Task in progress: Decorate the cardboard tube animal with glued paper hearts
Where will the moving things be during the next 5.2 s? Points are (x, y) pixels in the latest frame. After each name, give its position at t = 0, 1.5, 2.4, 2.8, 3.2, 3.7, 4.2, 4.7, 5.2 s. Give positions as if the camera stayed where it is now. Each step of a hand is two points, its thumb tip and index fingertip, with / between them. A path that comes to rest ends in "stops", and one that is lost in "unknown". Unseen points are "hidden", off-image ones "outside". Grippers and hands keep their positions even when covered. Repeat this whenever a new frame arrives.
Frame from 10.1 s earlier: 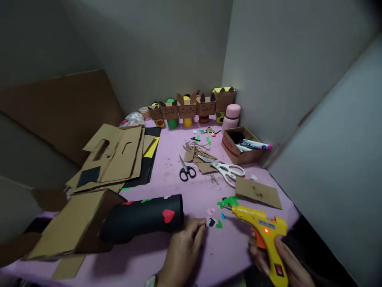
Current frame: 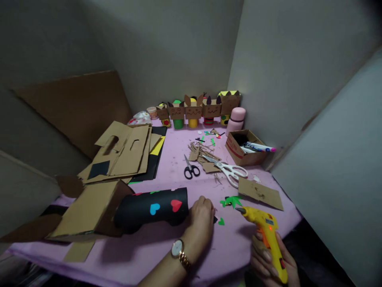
yellow hot glue gun: (267, 227) (216, 259) (209, 259) (208, 258) (208, 260) (208, 262) (207, 260) stops
left hand: (212, 208)/(214, 213) (177, 252)/(186, 251) (178, 250)/(184, 244) (178, 250)/(184, 246) (178, 250)/(184, 245) (178, 250)/(184, 244) (177, 252)/(183, 243) (176, 251)/(178, 246) (176, 252)/(177, 248)
right hand: (271, 234)/(261, 238) (224, 275)/(216, 286) (218, 274)/outside (215, 276)/outside unknown

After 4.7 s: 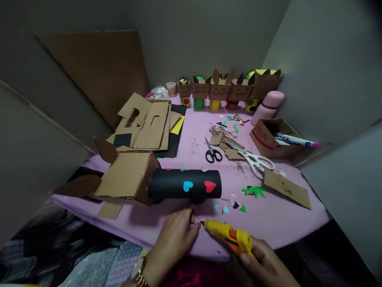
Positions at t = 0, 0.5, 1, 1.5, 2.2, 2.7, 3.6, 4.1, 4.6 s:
yellow hot glue gun: (232, 237) (232, 236) (233, 236) (232, 238) (232, 238) (254, 227) (260, 226) stops
right hand: (242, 256)/(228, 237) (243, 255)/(225, 235) (241, 254)/(224, 238) (241, 257)/(229, 251) (240, 254)/(228, 254) (262, 238)/(245, 235) (267, 235)/(248, 229) (266, 235)/(247, 229) (267, 234)/(249, 234)

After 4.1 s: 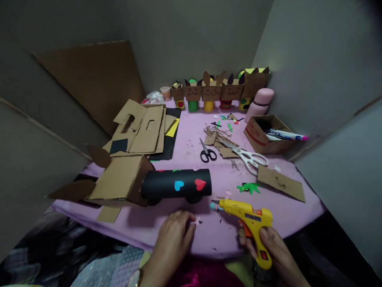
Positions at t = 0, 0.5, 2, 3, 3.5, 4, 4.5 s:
yellow hot glue gun: (252, 221) (251, 221) (250, 221) (246, 220) (250, 225) (251, 230) (252, 232)
pale pink paper heart: (195, 221) (196, 221) (196, 220) (192, 225) (217, 238) (223, 242) (223, 243)
left hand: (192, 224)/(195, 223) (193, 222)/(196, 222) (193, 220)/(196, 225) (189, 222)/(190, 229) (214, 235)/(213, 242) (219, 239)/(218, 247) (218, 240)/(217, 248)
right hand: (258, 229)/(241, 225) (258, 229)/(242, 229) (258, 230)/(241, 231) (254, 228)/(237, 227) (232, 236)/(233, 226) (228, 237)/(230, 233) (229, 239)/(232, 233)

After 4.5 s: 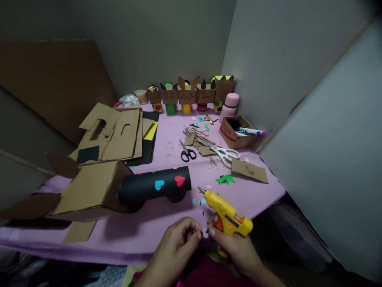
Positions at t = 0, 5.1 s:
pale pink paper heart: (205, 234) (140, 186)
left hand: (200, 232)/(200, 240) (154, 218)/(156, 197)

